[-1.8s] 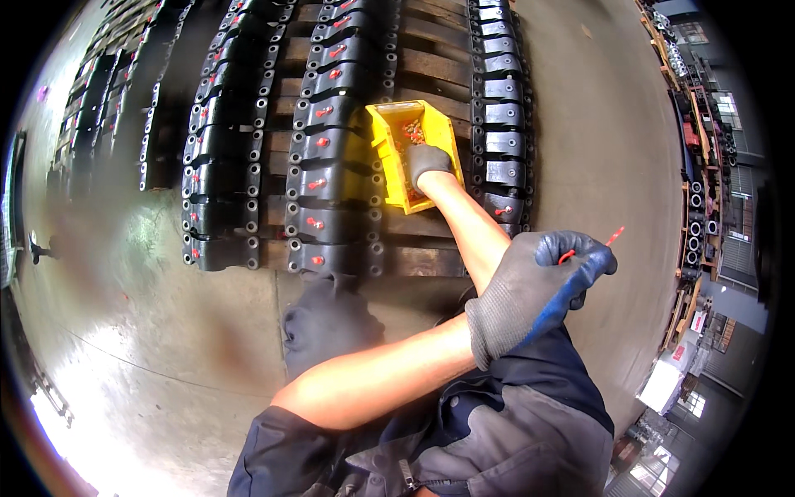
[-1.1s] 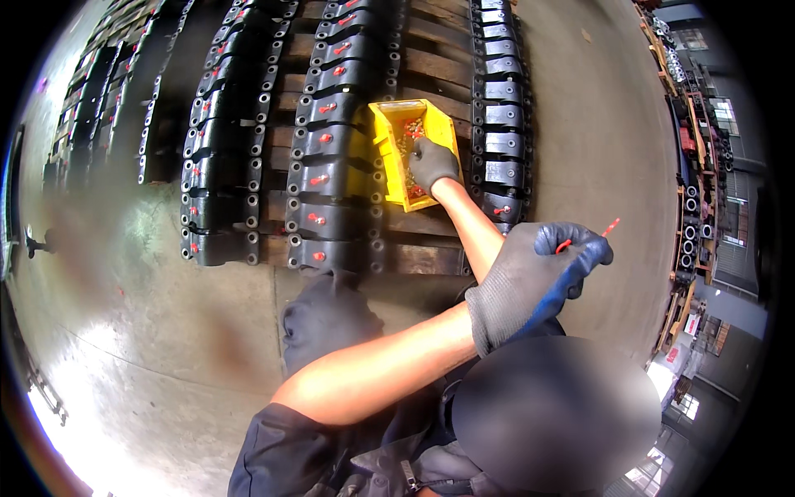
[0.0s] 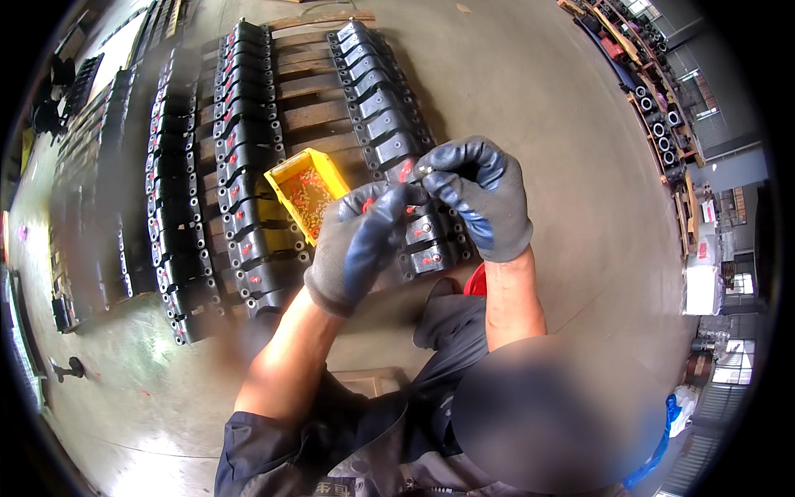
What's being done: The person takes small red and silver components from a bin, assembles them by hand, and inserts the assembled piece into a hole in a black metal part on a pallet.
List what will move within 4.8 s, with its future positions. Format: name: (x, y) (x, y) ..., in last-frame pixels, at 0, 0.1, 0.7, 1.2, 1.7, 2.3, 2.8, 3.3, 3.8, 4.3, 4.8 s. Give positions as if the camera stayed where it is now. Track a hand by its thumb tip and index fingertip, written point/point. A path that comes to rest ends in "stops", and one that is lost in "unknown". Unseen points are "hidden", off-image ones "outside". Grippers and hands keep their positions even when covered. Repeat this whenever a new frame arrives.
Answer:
red plastic tethered cap: (402, 175) (414, 183) (423, 199) (463, 177) hidden hidden hidden hidden hidden hidden hidden
small silver grease fitting: (425, 169) (425, 178) (425, 193) (476, 158) hidden hidden hidden hidden hidden hidden hidden
left hand: (396, 196)/(412, 206) (409, 199)/(415, 211) (418, 218)/(418, 214) (454, 236)/(452, 234) (472, 261)/(472, 258) (461, 254)/(460, 245) (460, 243)/(462, 241) (459, 239)/(458, 239) (463, 229)/(462, 237) stops
right hand: (439, 186)/(443, 173) (438, 186)/(444, 172) (433, 202)/(425, 179) (474, 166)/(460, 156) (417, 165)/(418, 159) (420, 170)/(419, 169) (414, 164)/(414, 165) stops

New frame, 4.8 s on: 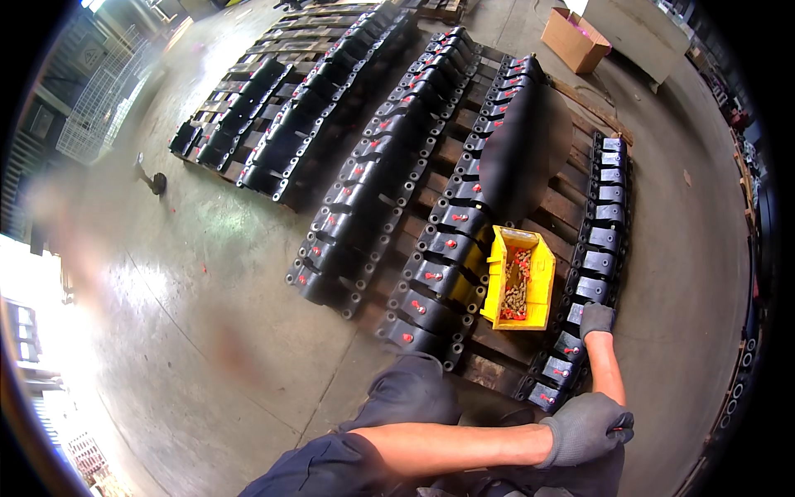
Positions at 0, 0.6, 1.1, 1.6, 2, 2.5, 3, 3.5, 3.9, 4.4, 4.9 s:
red plastic tethered cap: hidden hidden hidden hidden hidden (617, 394) (606, 371) (641, 367) (623, 337) (645, 376) (627, 357)
left hand: (620, 431)/(610, 432) (620, 431)/(610, 434) (623, 430)/(613, 432) (620, 432)/(609, 435) (621, 435)/(618, 431) (638, 397)/(634, 408) (607, 315)/(652, 338) (633, 375)/(644, 366) (629, 353)/(636, 352) (643, 382)/(637, 391) (631, 365)/(637, 361)
right hand: (590, 312)/(590, 312) (591, 317)/(592, 318) (591, 313)/(593, 309) (591, 314)/(591, 319) (591, 309)/(593, 312) (583, 313)/(593, 318) (642, 403)/(648, 390) (621, 392)/(631, 380) (619, 354)/(620, 347) (514, 286)/(515, 289) (516, 285)/(518, 286)

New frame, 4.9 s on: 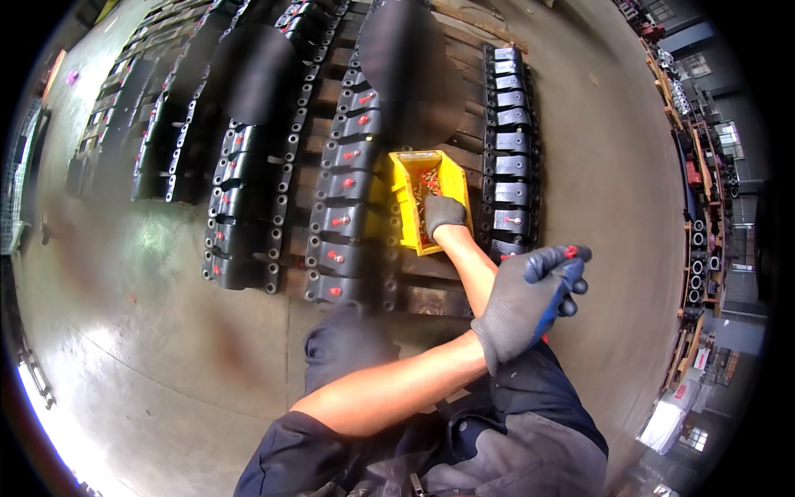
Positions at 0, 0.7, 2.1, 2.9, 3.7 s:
red plastic tethered cap: (571, 252) (569, 244) (584, 287) (579, 278) (572, 280)
small silver grease fitting: hidden (577, 247) (589, 285) (582, 278) (576, 276)
left hand: (579, 260)/(584, 254) (575, 257)/(576, 259) (561, 299)/(573, 286) (562, 302)/(571, 290) (567, 297)/(570, 287)
right hand: (430, 206)/(433, 207) (585, 258)/(585, 242) (587, 297)/(591, 281) (587, 287)/(580, 275) (578, 274)/(572, 265)

